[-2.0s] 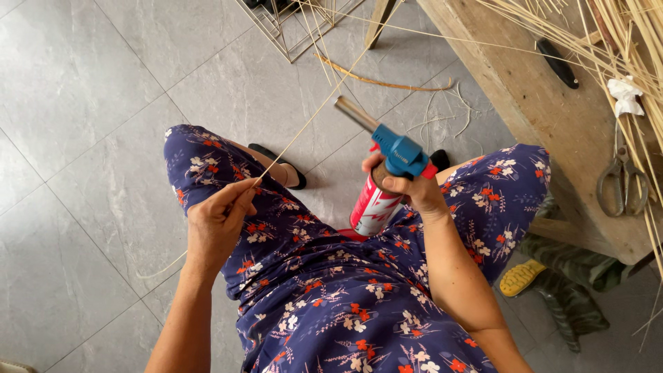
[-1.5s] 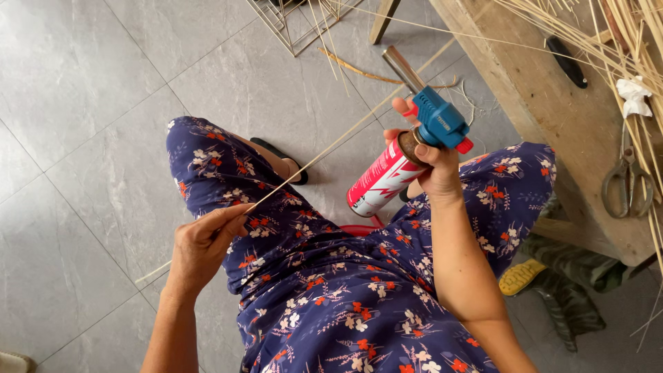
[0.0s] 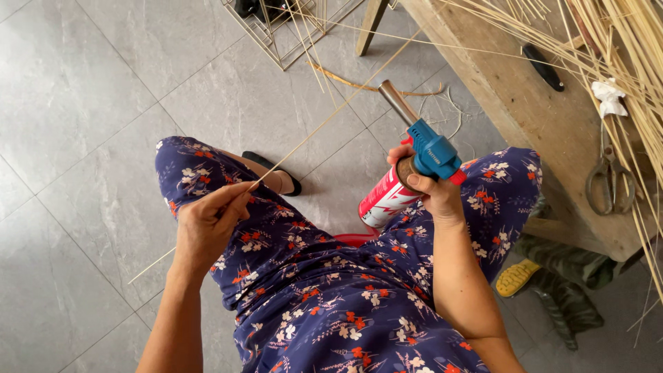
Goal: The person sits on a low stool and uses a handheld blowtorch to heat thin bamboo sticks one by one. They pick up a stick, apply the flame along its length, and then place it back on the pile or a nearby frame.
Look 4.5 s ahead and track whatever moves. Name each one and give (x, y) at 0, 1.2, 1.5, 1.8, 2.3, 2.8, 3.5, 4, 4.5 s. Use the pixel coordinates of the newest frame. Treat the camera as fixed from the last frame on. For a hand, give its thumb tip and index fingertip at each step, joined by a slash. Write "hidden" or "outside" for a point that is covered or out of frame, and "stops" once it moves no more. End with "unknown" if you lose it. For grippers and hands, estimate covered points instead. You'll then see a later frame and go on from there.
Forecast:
blue blowtorch with red gas canister: (413, 172) (444, 154) (445, 155) (434, 159) (414, 174) (389, 190) (275, 195) (274, 207) (383, 172)
thin bamboo stick: (278, 165) (272, 194) (213, 183) (206, 185) (193, 188) (177, 193) (201, 245) (255, 210) (94, 242)
left hand: (246, 195)/(252, 182) (212, 243)/(217, 228) (179, 224)/(187, 207) outside outside (20, 288)/(28, 292) (69, 341)/(80, 332) (254, 247)/(245, 209) (91, 283)/(104, 257)
right hand: (410, 177)/(404, 144) (446, 151)/(454, 112) (447, 151)/(456, 113) (433, 160)/(438, 122) (411, 178)/(407, 144) (392, 208)/(367, 158) (269, 219)/(254, 186) (274, 236)/(259, 199) (376, 182)/(373, 137)

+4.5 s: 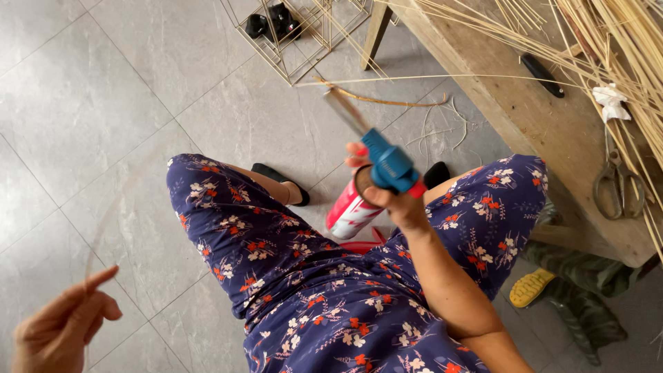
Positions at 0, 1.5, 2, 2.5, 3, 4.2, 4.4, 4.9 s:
blue blowtorch with red gas canister: (373, 180) (414, 173) (361, 188) (396, 195) (411, 180) (424, 182) (413, 189) (436, 175)
thin bamboo stick: (98, 259) (305, 183) (314, 191) (285, 150) (285, 161) (290, 179) (287, 176) (286, 169)
left hand: (96, 299)/(109, 274) (255, 233)/(267, 206) (285, 230)/(290, 203) (266, 170)/(272, 158) (260, 188)/(265, 175) (248, 219)/(254, 207) (246, 218)/(251, 205) (239, 213)/(246, 200)
right hand: (366, 191)/(362, 147) (419, 179)/(407, 131) (355, 201)/(345, 162) (388, 207)/(382, 166) (407, 188)/(404, 145) (420, 190)/(417, 148) (410, 197)/(404, 158) (434, 181)/(435, 138)

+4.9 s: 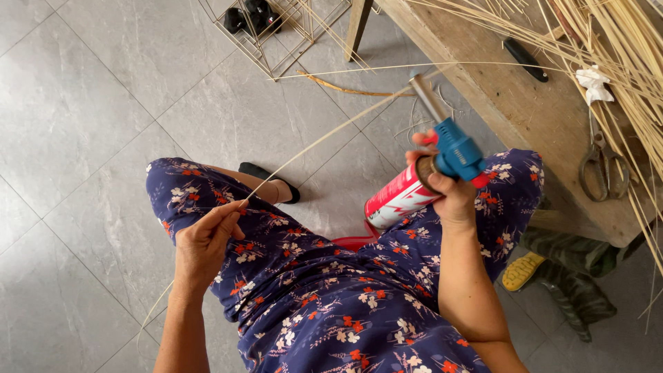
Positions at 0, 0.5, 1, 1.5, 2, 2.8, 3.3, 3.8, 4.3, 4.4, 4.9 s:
blue blowtorch with red gas canister: (433, 171) (403, 182) (414, 181) (446, 162) (393, 198) (506, 137) (476, 142) (493, 144) (495, 149) (488, 150) (519, 157)
thin bamboo stick: (282, 168) (275, 167) (277, 171) (277, 170) (257, 247) (75, 301) (178, 130) outside hidden hidden hidden
thin bamboo stick: (468, 62) (468, 62) (468, 62) (468, 62) (468, 62) (468, 62) (468, 62) (468, 62) (468, 62) (468, 62) (495, 105)
left hand: (235, 214)/(242, 201) (234, 213)/(242, 200) (237, 214)/(244, 202) (235, 215)/(242, 203) (319, 207)/(326, 199) (131, 239)/(143, 216) (114, 4)/outside outside outside (360, 39)/(367, 22) (450, 115)/(454, 109)
right hand: (431, 176)/(432, 133) (399, 188)/(394, 149) (411, 187)/(406, 147) (445, 163)/(449, 124) (391, 208)/(379, 160) (508, 137)/(516, 92) (482, 143)/(480, 99) (493, 145)/(500, 106) (493, 152)/(507, 116) (484, 153)/(496, 120) (518, 159)/(531, 119)

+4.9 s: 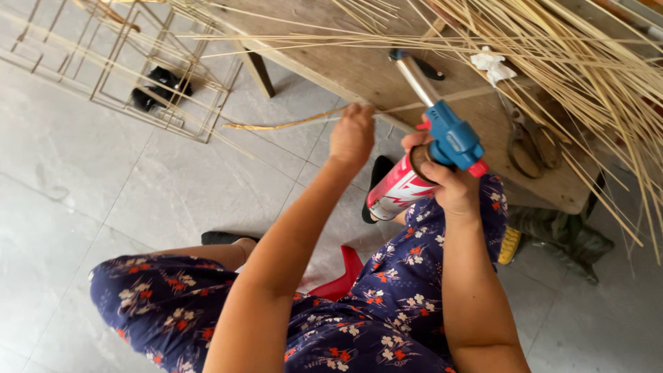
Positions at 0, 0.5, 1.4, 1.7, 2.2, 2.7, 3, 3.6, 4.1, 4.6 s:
blue blowtorch with red gas canister: (430, 163) (453, 176) (462, 183) (425, 190) (337, 243) (345, 226) (345, 220) (353, 207) (360, 199) (365, 182)
thin bamboo stick: (394, 110) (436, 132) (368, 85) (248, 187) (183, 234) (172, 243) (175, 250) (194, 244) (208, 225) (205, 232)
left hand: (369, 121)/(370, 114) (418, 136)/(425, 129) (373, 84)/(382, 71) (262, 176)/(268, 160) (215, 230)/(214, 223) (207, 243)/(206, 237) (197, 261)/(195, 254) (194, 280)/(189, 271) (179, 296)/(175, 291) (171, 317)/(165, 311)
right hand: (428, 168)/(428, 119) (458, 181)/(453, 126) (478, 193)/(459, 142) (432, 199)/(412, 147) (339, 259)/(320, 237) (347, 237)/(328, 204) (347, 230)/(329, 194) (354, 218)/(336, 176) (360, 208)/(344, 166) (365, 186)/(354, 145)

